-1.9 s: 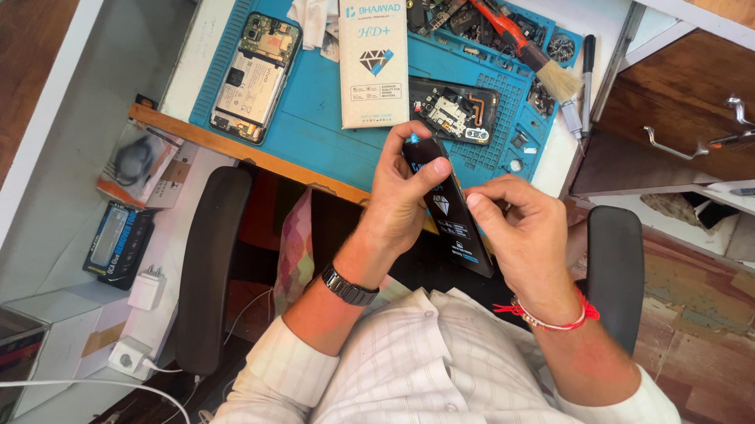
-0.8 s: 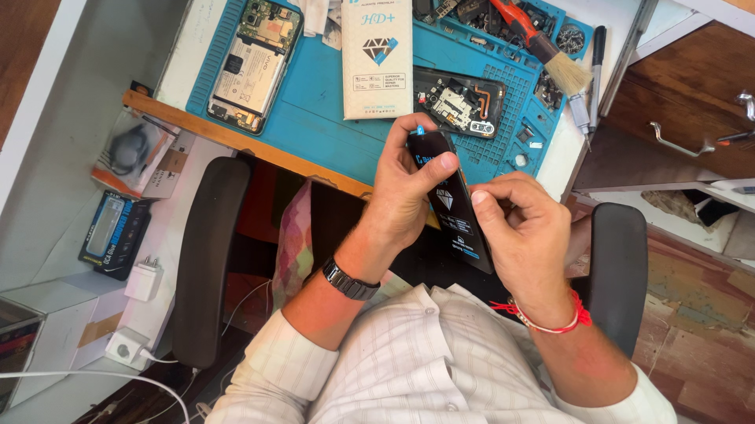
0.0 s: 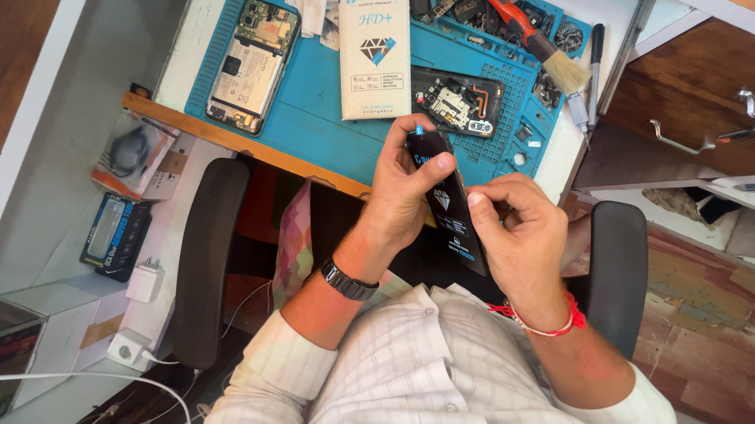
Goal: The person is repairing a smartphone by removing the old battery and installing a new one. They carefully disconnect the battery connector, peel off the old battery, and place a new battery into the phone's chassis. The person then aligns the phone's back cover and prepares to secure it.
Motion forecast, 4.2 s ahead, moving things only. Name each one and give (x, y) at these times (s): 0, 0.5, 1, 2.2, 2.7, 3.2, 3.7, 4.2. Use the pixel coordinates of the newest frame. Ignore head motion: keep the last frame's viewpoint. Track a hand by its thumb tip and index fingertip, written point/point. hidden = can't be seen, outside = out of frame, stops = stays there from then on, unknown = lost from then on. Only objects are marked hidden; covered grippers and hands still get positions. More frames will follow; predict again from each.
replacement phone screen with black printed film: (448, 203) (419, 226) (418, 230) (466, 195) (466, 197) (474, 195) (480, 203) (482, 204)
left hand: (450, 157)/(431, 128) (415, 202)/(403, 161) (414, 206)/(404, 165) (475, 136)/(464, 110) (474, 141)/(461, 114) (470, 134)/(469, 95) (471, 139)/(479, 97) (471, 137)/(487, 97)
right hand: (473, 196)/(473, 192) (441, 237)/(444, 229) (436, 239)/(442, 232) (493, 179)/(489, 178) (492, 185)/(488, 185) (496, 192)/(491, 178) (497, 200)/(494, 191) (498, 204)/(497, 192)

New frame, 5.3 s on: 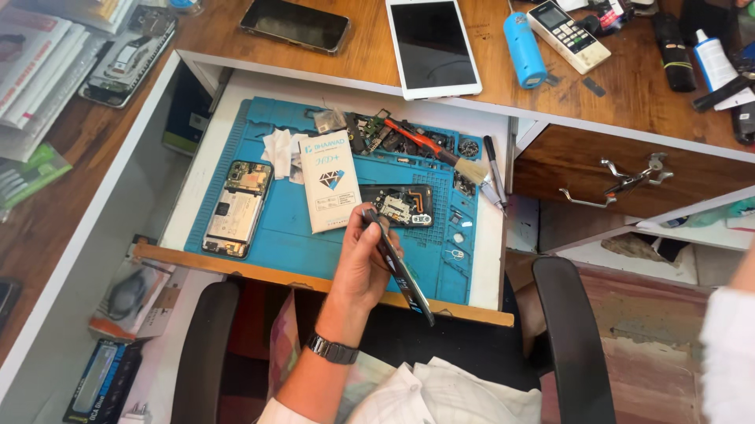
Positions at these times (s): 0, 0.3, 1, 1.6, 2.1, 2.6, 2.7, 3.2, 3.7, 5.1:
left hand: (375, 227)/(373, 211) (381, 224)/(375, 209) (382, 229)/(382, 212) (380, 227)/(373, 211) (384, 226)/(375, 211) (393, 228)/(384, 206) (383, 220)/(359, 191) (401, 234)/(377, 197) (395, 230)/(383, 208) (397, 227)/(383, 212)

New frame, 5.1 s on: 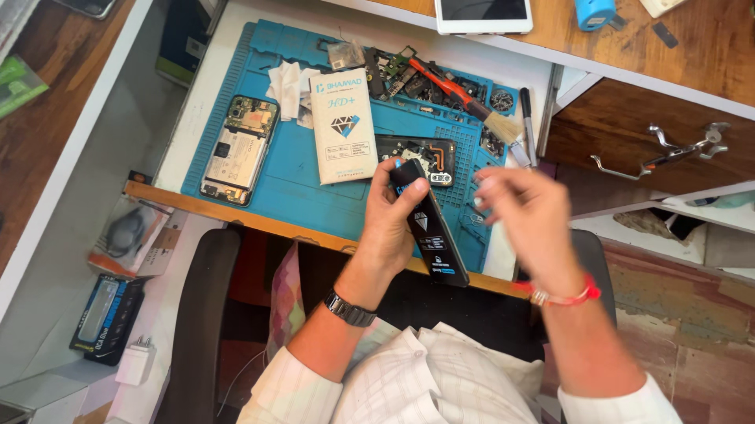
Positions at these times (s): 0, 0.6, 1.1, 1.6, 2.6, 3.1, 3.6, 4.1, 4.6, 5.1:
replacement phone screen with black printed film: (428, 224) (422, 230) (419, 230) (420, 231) (421, 233) (422, 239) (434, 238) (438, 243) (431, 238) (429, 239)
small dark flat pry blade: (665, 34) (665, 34) (665, 34) (665, 34) (665, 34) (650, 49) (583, 124) (519, 197) (458, 222) (455, 230)
left hand: (423, 182)/(406, 162) (411, 184)/(403, 163) (406, 188)/(402, 165) (406, 187)/(403, 163) (409, 190)/(404, 168) (416, 195)/(408, 169) (429, 191)/(424, 165) (431, 196)/(426, 170) (423, 196)/(417, 171) (424, 195)/(415, 170)
right hand: (488, 184)/(481, 180) (581, 115)/(581, 117) (532, 128)/(531, 121) (480, 179)/(473, 177) (614, 92)/(613, 83) (642, 78)/(652, 65) (642, 150)/(635, 150) (519, 214)/(510, 198) (459, 229)/(449, 218) (453, 232)/(448, 227)

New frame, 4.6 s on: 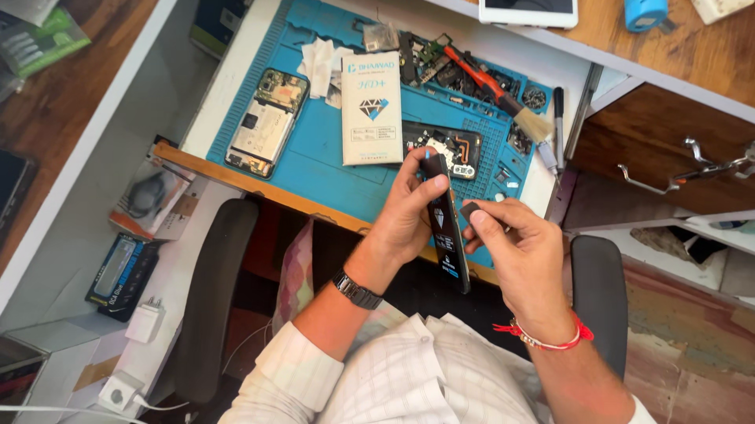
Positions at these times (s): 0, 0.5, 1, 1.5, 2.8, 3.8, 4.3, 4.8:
right hand: (476, 217)/(467, 205) (469, 220)/(465, 213) (468, 219)/(466, 214) (469, 219)/(472, 215) stops

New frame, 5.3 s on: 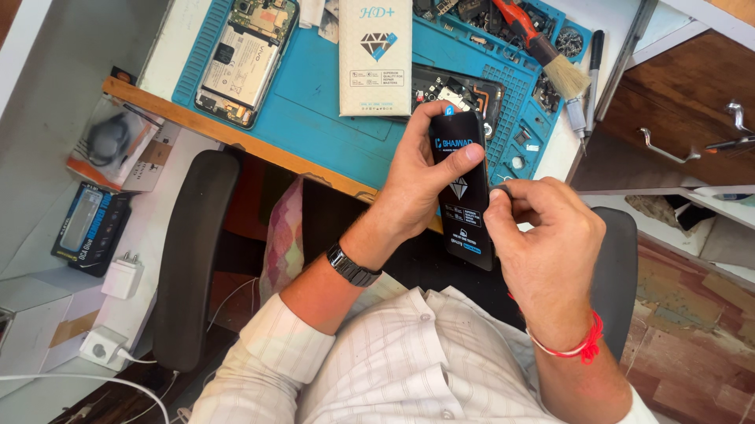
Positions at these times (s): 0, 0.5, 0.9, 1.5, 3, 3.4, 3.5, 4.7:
small dark flat pry blade: (501, 191) (504, 190) (501, 190) (499, 189) (503, 189) (508, 187) (509, 188) (516, 188)

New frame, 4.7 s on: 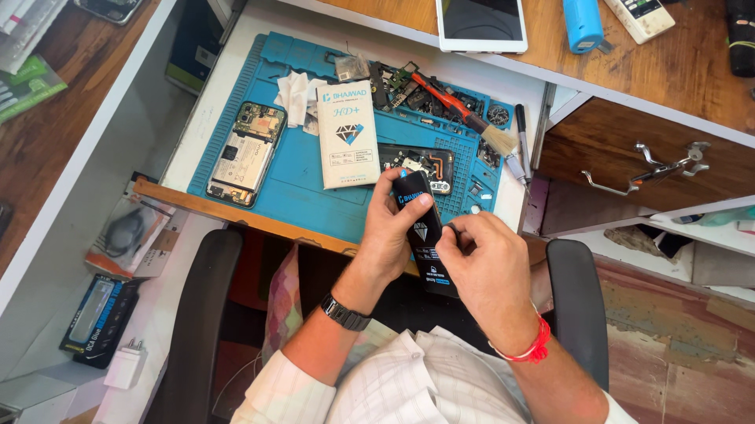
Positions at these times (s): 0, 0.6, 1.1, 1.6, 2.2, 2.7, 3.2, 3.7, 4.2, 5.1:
replacement phone screen with black printed film: (425, 233) (424, 233) (426, 233) (426, 234) (425, 233) (425, 233) (437, 225) (444, 216) (469, 209) (486, 212)
small dark flat pry blade: (453, 228) (452, 229) (453, 229) (454, 229) (453, 229) (452, 229) (505, 208) (508, 216) (508, 216) hidden
left hand: (427, 197)/(410, 172) (426, 197)/(410, 170) (427, 198)/(411, 172) (427, 198)/(411, 171) (426, 197)/(411, 173) (426, 197)/(410, 172) (411, 193)/(416, 168) (419, 189)/(417, 168) (431, 199)/(434, 172) (216, 361)/(210, 375)
right hand: (446, 231)/(453, 232) (444, 229)/(451, 230) (446, 231)/(453, 232) (446, 231)/(452, 232) (445, 230)/(452, 231) (444, 229)/(449, 229) (503, 209)/(515, 206) (459, 245)/(455, 229) (479, 232)/(464, 216) (475, 242)/(474, 217)

